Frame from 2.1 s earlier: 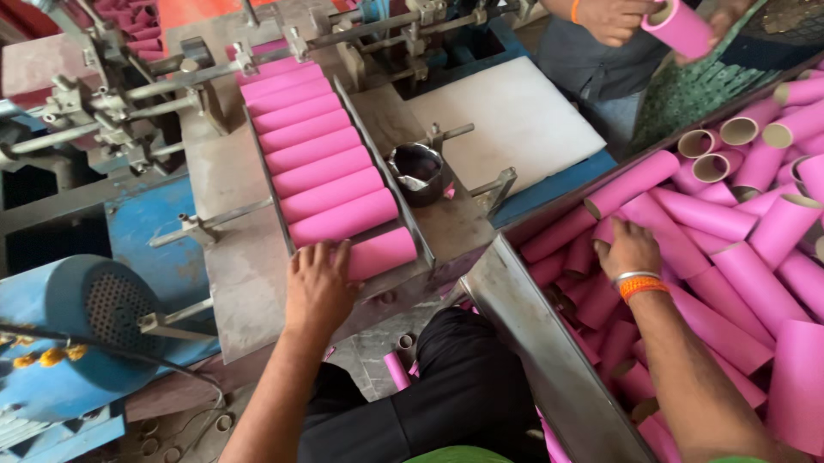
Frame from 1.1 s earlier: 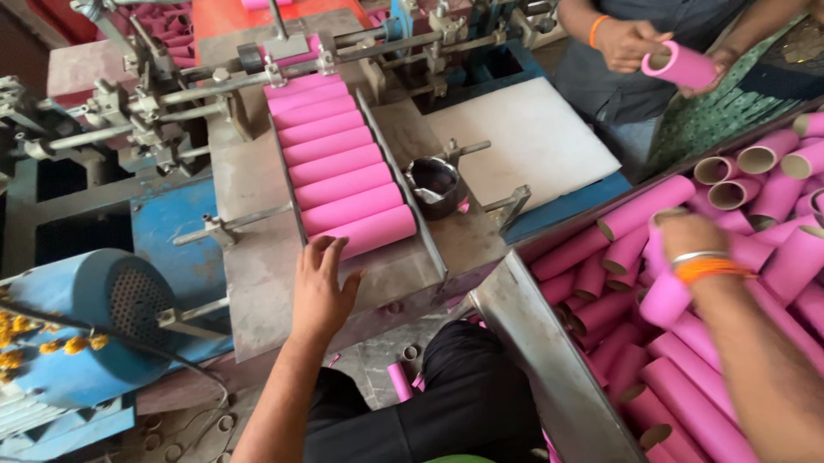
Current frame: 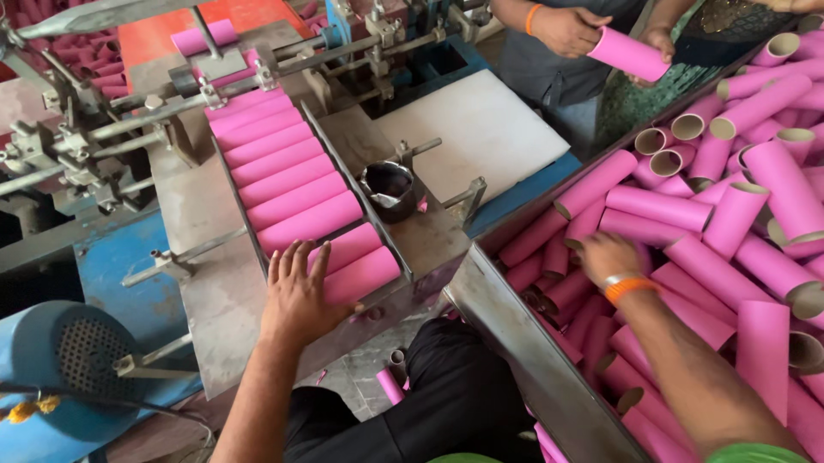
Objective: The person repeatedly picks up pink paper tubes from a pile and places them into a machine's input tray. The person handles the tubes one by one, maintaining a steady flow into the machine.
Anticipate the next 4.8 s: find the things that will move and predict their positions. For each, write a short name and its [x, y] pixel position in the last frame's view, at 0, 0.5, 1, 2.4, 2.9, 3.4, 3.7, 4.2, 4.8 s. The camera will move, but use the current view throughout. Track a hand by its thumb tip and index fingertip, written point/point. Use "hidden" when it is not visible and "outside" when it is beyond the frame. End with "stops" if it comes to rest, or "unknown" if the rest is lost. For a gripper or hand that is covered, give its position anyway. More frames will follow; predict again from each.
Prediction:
pair of pink paper tubes: [345, 264] [336, 252] [319, 228] [299, 197] stops
pair of pink paper tubes: hidden hidden [682, 339] [343, 277] [351, 270] [359, 257] [353, 249] [296, 218] [296, 218]
pink paper tube: hidden hidden hidden hidden hidden hidden hidden [448, 254] [335, 273]
pink paper tube: hidden hidden hidden hidden hidden hidden hidden [544, 272] [406, 287]
left hand: [359, 305]/[324, 240] [358, 293]/[321, 240] [355, 283]/[322, 237] [373, 324]/[335, 233] [355, 314]/[319, 239] [350, 304]/[317, 246] [349, 299]/[318, 243] [341, 287]/[308, 240] [337, 298]/[323, 258]
right hand: [577, 251]/[585, 244] [607, 301]/[607, 290] [642, 310]/[641, 309] [383, 220]/[391, 225] [561, 255]/[565, 249] [589, 316]/[591, 300] [589, 324]/[590, 299] [538, 287]/[519, 226] [419, 312]/[393, 262]

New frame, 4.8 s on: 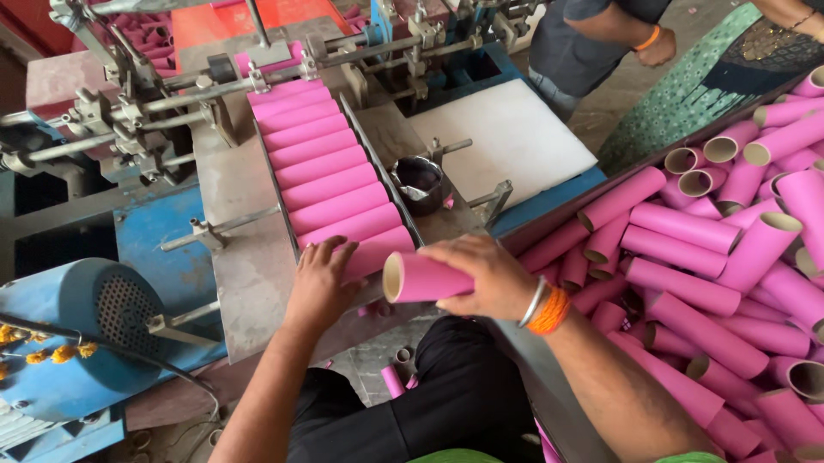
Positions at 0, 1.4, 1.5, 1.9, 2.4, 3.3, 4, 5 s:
pink paper tube: [369, 255] [358, 214] [358, 214] [358, 214] [358, 214] [358, 214] [358, 214] hidden
pink paper tube: [435, 277] [367, 256] [366, 258] [354, 239] [346, 229] [319, 175] [319, 175] hidden
pair of pink paper tubes: [678, 239] [678, 239] [682, 250] [670, 256] [628, 228] [382, 264] [362, 245] [341, 222]
pair of pink paper tubes: hidden hidden hidden hidden hidden hidden [650, 282] [640, 227]
left hand: [359, 283]/[352, 241] [345, 277]/[336, 241] [344, 275]/[334, 240] [343, 270]/[331, 238] [335, 264]/[336, 254] [384, 317]/[352, 220] [372, 288]/[346, 226] [331, 246]/[305, 221]
right hand: [443, 304]/[424, 251] [693, 274]/[746, 251] [688, 272]/[745, 252] [685, 271]/[716, 256] [691, 214]/[694, 193] [420, 230]/[417, 212] [637, 294]/[667, 278] [697, 213]/[715, 198]

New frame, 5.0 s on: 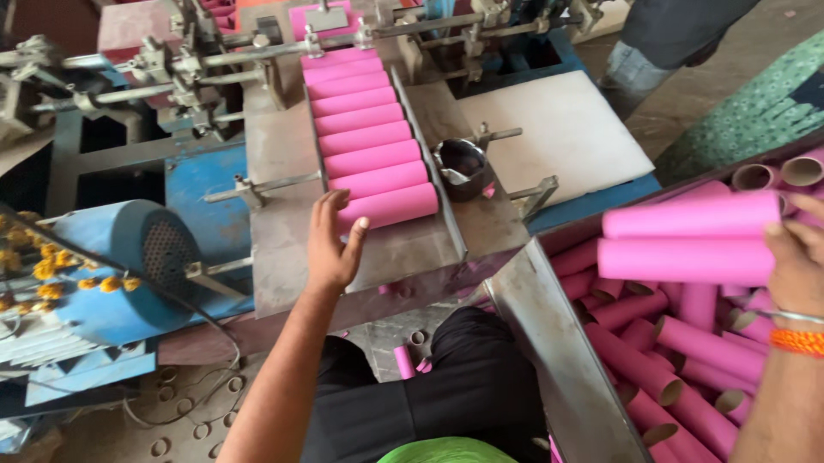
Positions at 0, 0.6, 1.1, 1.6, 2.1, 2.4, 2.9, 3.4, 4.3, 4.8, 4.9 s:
pair of pink paper tubes: [381, 194] [380, 174] [380, 174] [380, 174] [380, 174] [380, 174] [380, 174] [380, 174] hidden hidden hidden
pair of pink paper tubes: [690, 239] [464, 246] [449, 248] [405, 233] [396, 217] [398, 218] [388, 190] [377, 182] stops
pair of pink paper tubes: hidden hidden hidden hidden hidden [662, 233] [701, 236] [681, 212] [394, 241] [407, 223] [408, 221]
left hand: [368, 219]/[346, 192] [398, 257]/[371, 202] [403, 272]/[373, 202] [398, 275]/[385, 204] [392, 261]/[369, 200] [391, 259]/[367, 202] [390, 257]/[365, 199] [390, 246]/[362, 198] [404, 291]/[390, 201] [394, 276]/[377, 206] [392, 274]/[378, 206]
right hand: [758, 231]/[781, 216] [513, 216]/[512, 195] [498, 219]/[500, 196] [563, 236]/[567, 225] [660, 296]/[693, 282] [621, 261]/[648, 242] [668, 251]/[671, 247] [762, 210]/[738, 202] [467, 218]/[446, 204] [608, 269]/[615, 258] [626, 297]/[631, 284]

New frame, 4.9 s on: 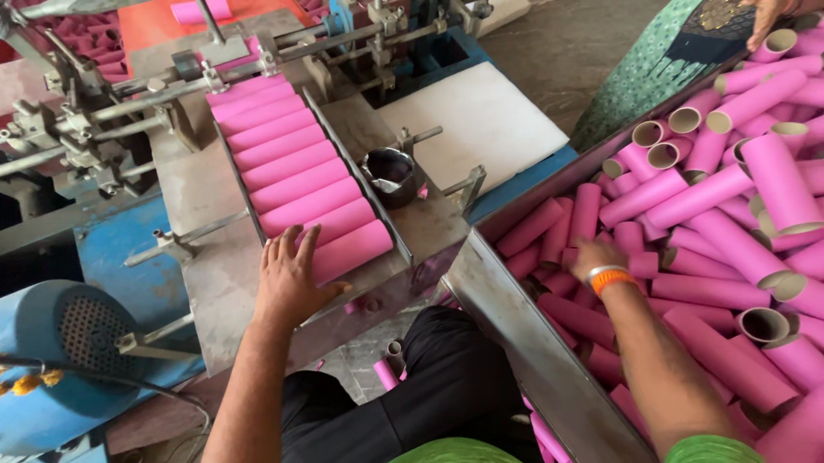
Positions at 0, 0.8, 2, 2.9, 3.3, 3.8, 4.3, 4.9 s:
pair of pink paper tubes: [337, 238] [327, 211] [313, 183] [313, 183] [313, 183] [313, 183] hidden hidden
pink paper tube: hidden [523, 231] [348, 256] [329, 225] [309, 203] stops
pink paper tube: hidden hidden hidden [578, 218] [395, 255] [319, 261] [311, 206] [250, 196]
pink paper tube: hidden hidden hidden [530, 227] [530, 227] [530, 227] [532, 229] [577, 187]
left hand: [345, 288]/[315, 223] [340, 281]/[309, 225] [330, 285]/[321, 241] [342, 290]/[326, 238] [349, 295]/[327, 240] [329, 285]/[318, 242] [325, 285]/[305, 252] [340, 287]/[301, 242]
right hand: [569, 257]/[571, 244] [516, 197]/[523, 167] [455, 214]/[455, 205] [573, 251]/[568, 203] [341, 277]/[337, 268] [415, 225]/[417, 207] [531, 224]/[559, 192] [626, 167]/[628, 171]

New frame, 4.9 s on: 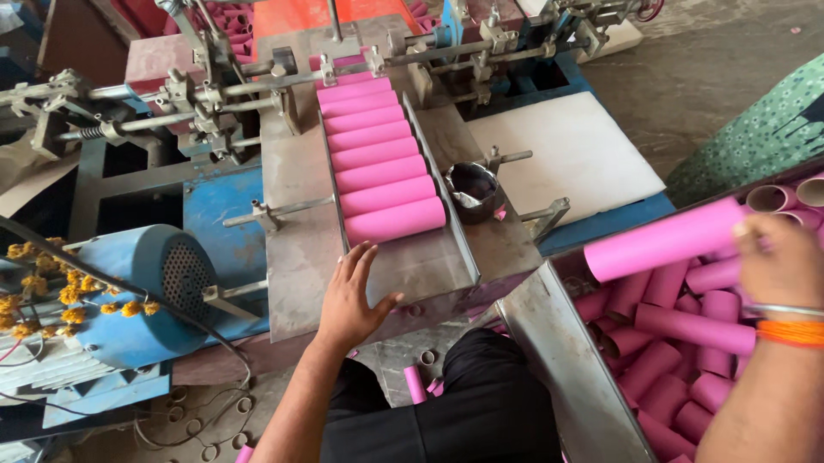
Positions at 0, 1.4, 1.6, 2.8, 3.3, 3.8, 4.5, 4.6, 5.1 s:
pink paper tube: [666, 240] [393, 226] [388, 197] [388, 197] [388, 197] [388, 197] hidden hidden hidden
pink paper tube: hidden [717, 380] [578, 242] [397, 223] [406, 189] stops
pink paper tube: hidden hidden hidden [660, 333] [437, 267] [423, 256] [417, 209] [422, 197] [422, 197]
left hand: [399, 293]/[373, 244] [404, 277]/[388, 228] [415, 276]/[387, 223] [399, 275]/[389, 227] [406, 283]/[396, 234] [380, 286]/[373, 234] [388, 280]/[381, 227] stops
right hand: [728, 228]/[729, 233] [686, 303]/[688, 284] [634, 221]/[633, 198] [648, 348]/[663, 314] [405, 265]/[395, 243] [575, 350]/[573, 335] [642, 417]/[626, 410] [645, 428]/[622, 415] [648, 436]/[636, 422]

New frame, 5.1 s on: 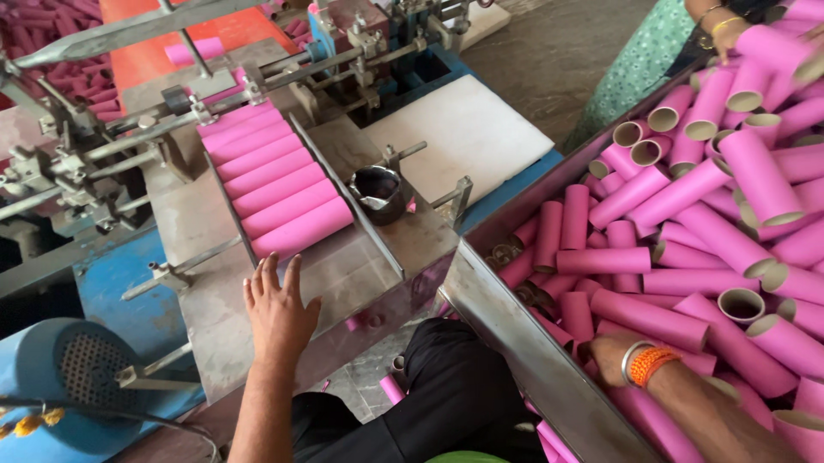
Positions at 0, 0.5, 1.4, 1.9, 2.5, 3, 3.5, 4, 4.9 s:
pink paper tube: [650, 414] [626, 307] [327, 248] [318, 220] [274, 199] stops
pink paper tube: hidden hidden hidden [595, 252] [334, 256] [316, 233] [284, 210] stops
pink paper tube: [603, 261] [603, 261] [603, 261] [603, 261] [603, 261] [607, 257] [592, 267] [336, 255] [303, 224]
left hand: [318, 301]/[296, 255] [328, 296]/[304, 252] [331, 292]/[311, 245] [342, 289]/[310, 240] [323, 286]/[308, 255] [313, 284]/[293, 245] [321, 279]/[296, 243] [333, 285]/[314, 239] [327, 276]/[298, 238]
right hand: [598, 373]/[586, 364] [637, 263]/[636, 244] [590, 306]/[591, 271] [607, 284]/[601, 240] [328, 275]/[313, 259] [598, 277]/[614, 234] [603, 286]/[607, 262] [331, 258]/[319, 244] [598, 253]/[629, 231]

